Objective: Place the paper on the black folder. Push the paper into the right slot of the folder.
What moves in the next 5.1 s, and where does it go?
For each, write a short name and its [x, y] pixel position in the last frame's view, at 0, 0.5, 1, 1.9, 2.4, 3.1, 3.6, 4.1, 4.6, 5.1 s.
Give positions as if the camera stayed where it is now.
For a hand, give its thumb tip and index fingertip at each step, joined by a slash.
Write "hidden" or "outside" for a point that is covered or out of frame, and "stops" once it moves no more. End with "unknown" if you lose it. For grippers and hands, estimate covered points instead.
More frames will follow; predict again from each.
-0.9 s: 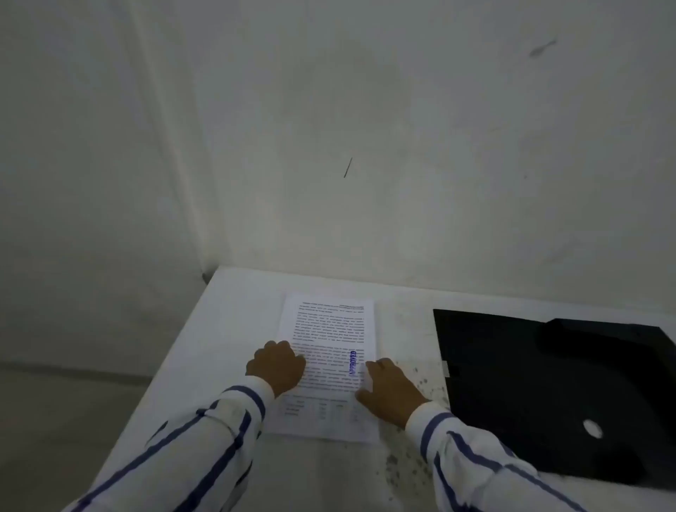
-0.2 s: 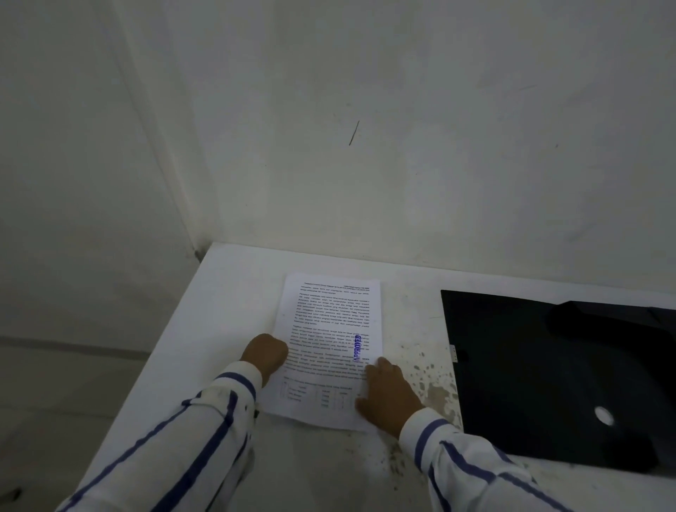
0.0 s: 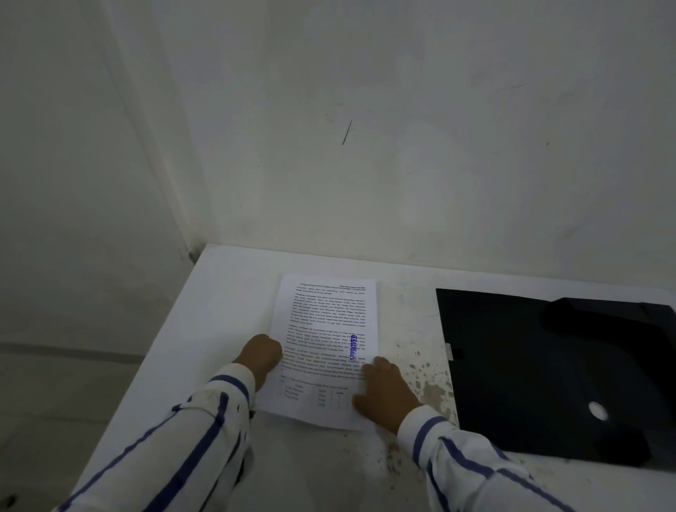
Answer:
white printed paper with blue stamp: [322, 349] [328, 336] [402, 324] [550, 370] [542, 369] [543, 371] [548, 376] [595, 381] [660, 383] [663, 382]
left hand: [275, 352]/[282, 359] [282, 350]/[285, 346] [350, 329]/[365, 325] [516, 371]/[509, 372] [491, 374]/[491, 368] [488, 381]/[489, 357] [494, 386]/[494, 362] [540, 386]/[543, 365] [606, 397]/[598, 373] [618, 399]/[610, 374]
right hand: [352, 390]/[362, 369] [373, 364]/[368, 360] [454, 352]/[452, 337] [605, 392]/[599, 379] [605, 393]/[595, 385] outside/[662, 432] outside/[663, 434] outside/[664, 432] outside outside

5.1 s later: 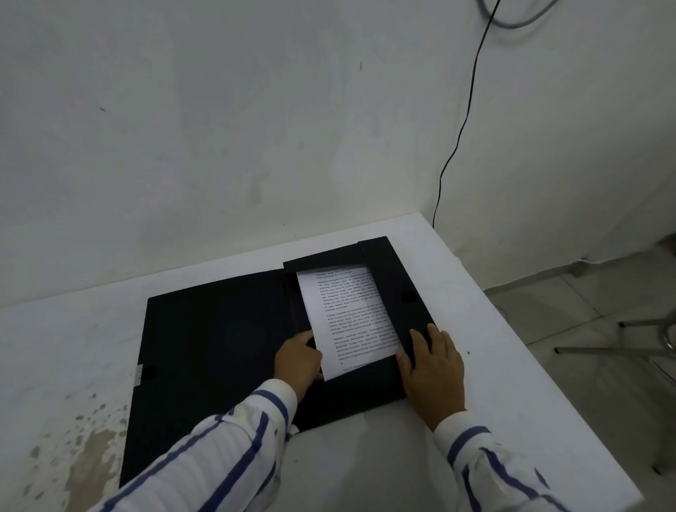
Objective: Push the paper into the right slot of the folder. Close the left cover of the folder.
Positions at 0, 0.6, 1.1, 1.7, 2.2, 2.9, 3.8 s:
black box folder: [298, 340] [298, 340] [298, 340] [298, 340] [273, 355] [363, 308] [361, 319]
left hand: [313, 358]/[319, 330] [316, 361]/[318, 335] [205, 395]/[200, 377] [141, 431]/[139, 440] [101, 359]/[122, 368] [347, 345]/[328, 316] [355, 360]/[325, 331]
right hand: [401, 348]/[413, 340] [401, 348]/[413, 342] [274, 397]/[284, 364] [226, 450]/[228, 410] [114, 447]/[132, 377] [413, 307]/[419, 277] [422, 365]/[430, 334]

